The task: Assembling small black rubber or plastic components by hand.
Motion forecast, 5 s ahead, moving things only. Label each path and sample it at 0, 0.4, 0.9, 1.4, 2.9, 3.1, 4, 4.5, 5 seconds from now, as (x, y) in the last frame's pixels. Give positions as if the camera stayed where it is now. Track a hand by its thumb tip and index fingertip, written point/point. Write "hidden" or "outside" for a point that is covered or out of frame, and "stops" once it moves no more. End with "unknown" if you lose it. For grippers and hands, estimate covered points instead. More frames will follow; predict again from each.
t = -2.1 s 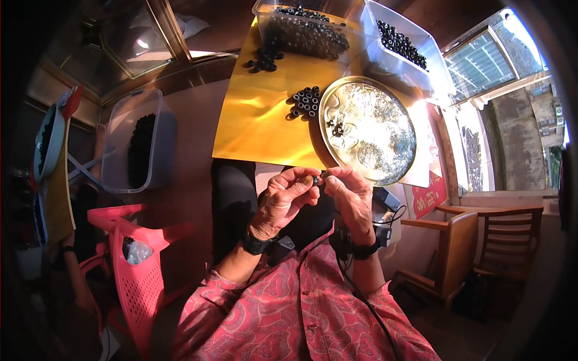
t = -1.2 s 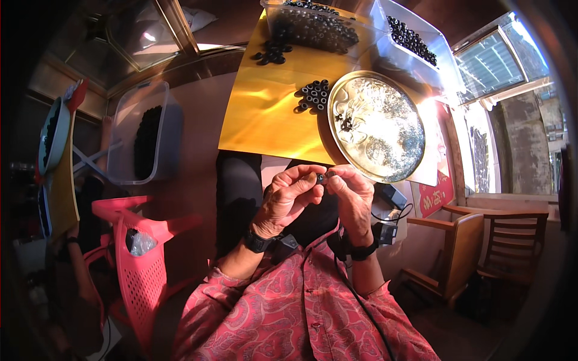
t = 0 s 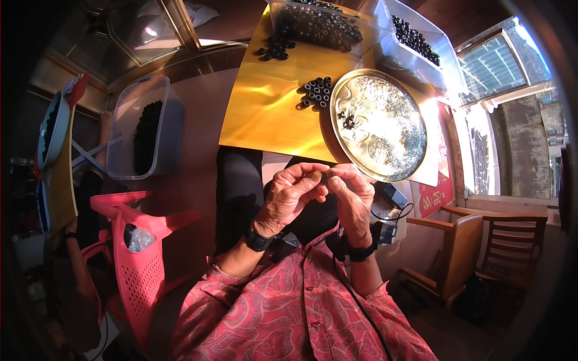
small black ring component: (324, 178) (323, 178) (323, 180) (324, 179) hidden hidden (314, 187) (316, 185) (321, 190)
left hand: (315, 174)/(325, 169) (315, 176)/(322, 168) (313, 179)/(321, 171) (315, 178)/(321, 171) (322, 187)/(321, 183) (318, 185)/(322, 183) (303, 181)/(317, 181) (303, 181)/(316, 173) (310, 188)/(318, 179)
right hand: (331, 180)/(333, 174) (329, 182)/(332, 176) (329, 184)/(333, 180) (326, 186)/(332, 179) (321, 195)/(326, 187) (324, 195)/(328, 187) (308, 198)/(310, 169) (318, 196)/(326, 176) (320, 200)/(327, 182)

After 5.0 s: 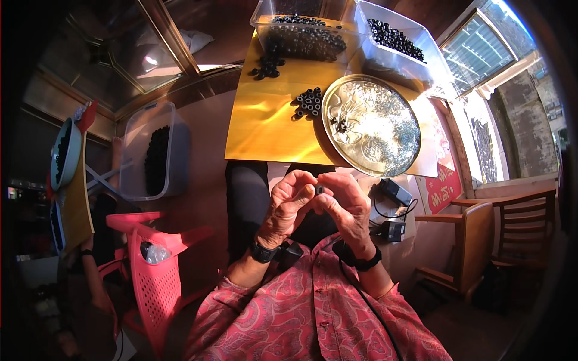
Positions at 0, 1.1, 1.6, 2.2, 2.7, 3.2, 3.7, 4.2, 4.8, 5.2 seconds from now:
left hand: (309, 188)/(315, 180) (310, 195)/(324, 182) (301, 181)/(313, 172) (315, 194)/(318, 188) (320, 194)/(326, 186) (322, 194)/(327, 185) (326, 198)/(328, 186) (320, 192)/(325, 184) stops
right hand: (320, 199)/(324, 181) (302, 192)/(311, 173) (317, 190)/(322, 165) (320, 202)/(321, 194) (326, 204)/(329, 195) (333, 204)/(335, 197) (332, 205)/(334, 198) (328, 204)/(335, 197) (328, 198)/(335, 194) (325, 200)/(331, 193)

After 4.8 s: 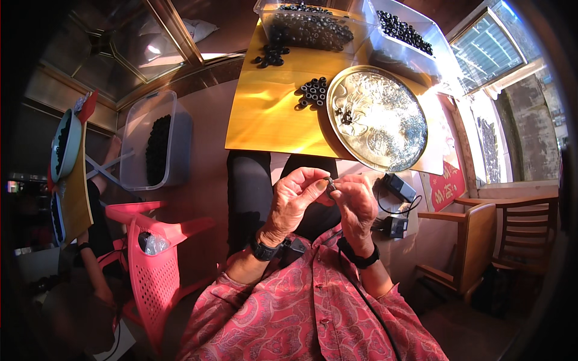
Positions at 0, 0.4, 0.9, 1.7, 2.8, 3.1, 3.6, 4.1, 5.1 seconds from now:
small black ring component: (330, 182) (326, 183) (331, 183) (339, 183) (339, 188) (333, 194) (331, 202) (340, 208) (345, 223)
left hand: (322, 182)/(326, 175) (321, 181)/(325, 175) (322, 182)/(317, 173) (329, 194)/(320, 167) (334, 193)/(334, 172) (329, 192)/(334, 176) (329, 200)/(336, 189) (335, 206)/(339, 194) (350, 241)/(349, 209)
right hand: (331, 192)/(338, 188) (327, 194)/(334, 187) (325, 197)/(325, 174) (337, 191)/(337, 174) (335, 199)/(335, 178) (331, 205)/(334, 183) (328, 213)/(330, 192) (334, 220)/(339, 199) (345, 233)/(347, 218)

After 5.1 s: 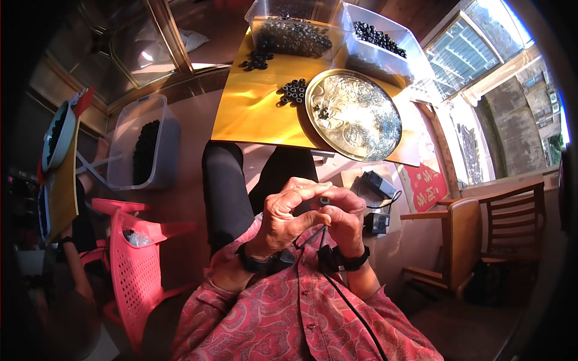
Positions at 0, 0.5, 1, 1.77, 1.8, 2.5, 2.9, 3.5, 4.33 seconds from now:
small black ring component: (324, 200) (319, 202) (317, 198) (310, 157) (311, 156) (289, 77) hidden hidden hidden
left hand: (330, 217)/(327, 184) (326, 224)/(324, 183) (320, 220)/(317, 178) (304, 155)/(310, 151) (304, 153)/(311, 150) (284, 71)/(289, 75) (279, 5)/(282, 9) (241, 69)/(250, 68) (193, 172)/(199, 169)
right hand: (324, 211)/(326, 195) (317, 215)/(321, 195) (316, 209)/(315, 186) (330, 199)/(324, 189) (329, 203)/(321, 195) (320, 227)/(311, 211) (317, 209)/(325, 187) (353, 201)/(353, 193) (330, 237)/(329, 229)

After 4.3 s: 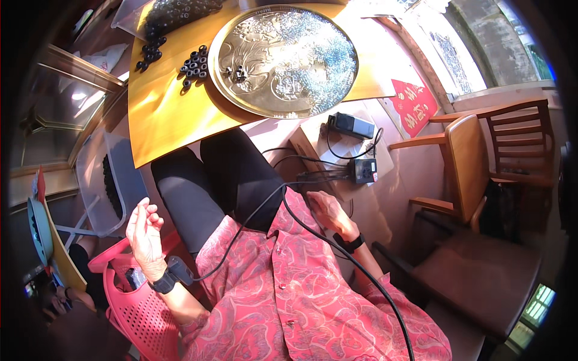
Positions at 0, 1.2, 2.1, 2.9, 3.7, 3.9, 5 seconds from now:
left hand: (138, 207)/(145, 199) (153, 210)/(157, 205) (222, 222)/(225, 214) (256, 231)/(257, 225) (240, 215)/(242, 205) (216, 218)/(220, 207) (174, 217)/(172, 203)
right hand: (313, 203)/(309, 195) (325, 199)/(328, 191) (299, 205)/(294, 196) (285, 191)/(280, 187) (311, 196)/(308, 195) (321, 198)/(316, 198) (296, 196)/(282, 189)

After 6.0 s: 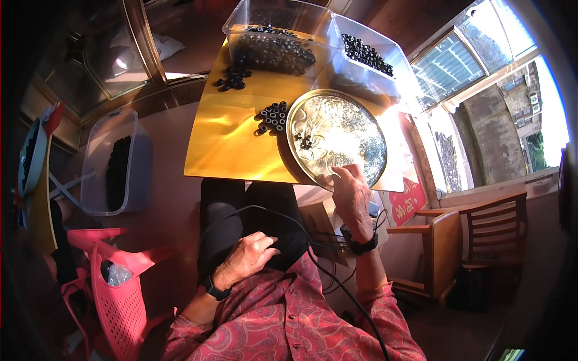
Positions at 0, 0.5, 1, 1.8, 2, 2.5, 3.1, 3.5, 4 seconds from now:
left hand: (275, 252)/(275, 242) (280, 241)/(282, 233) (284, 239)/(286, 232) (294, 228)/(296, 222) (298, 212)/(301, 205) (292, 193)/(299, 193) (293, 189)/(298, 198) (301, 170)/(300, 175) (267, 130)/(268, 122)
right hand: (335, 179)/(335, 172) (334, 177)/(332, 169) (340, 191)/(333, 188) (332, 177)/(334, 175) (331, 183)/(333, 182) (307, 203)/(308, 196) (301, 201)/(304, 192) (322, 188)/(326, 185) (327, 187)/(331, 184)

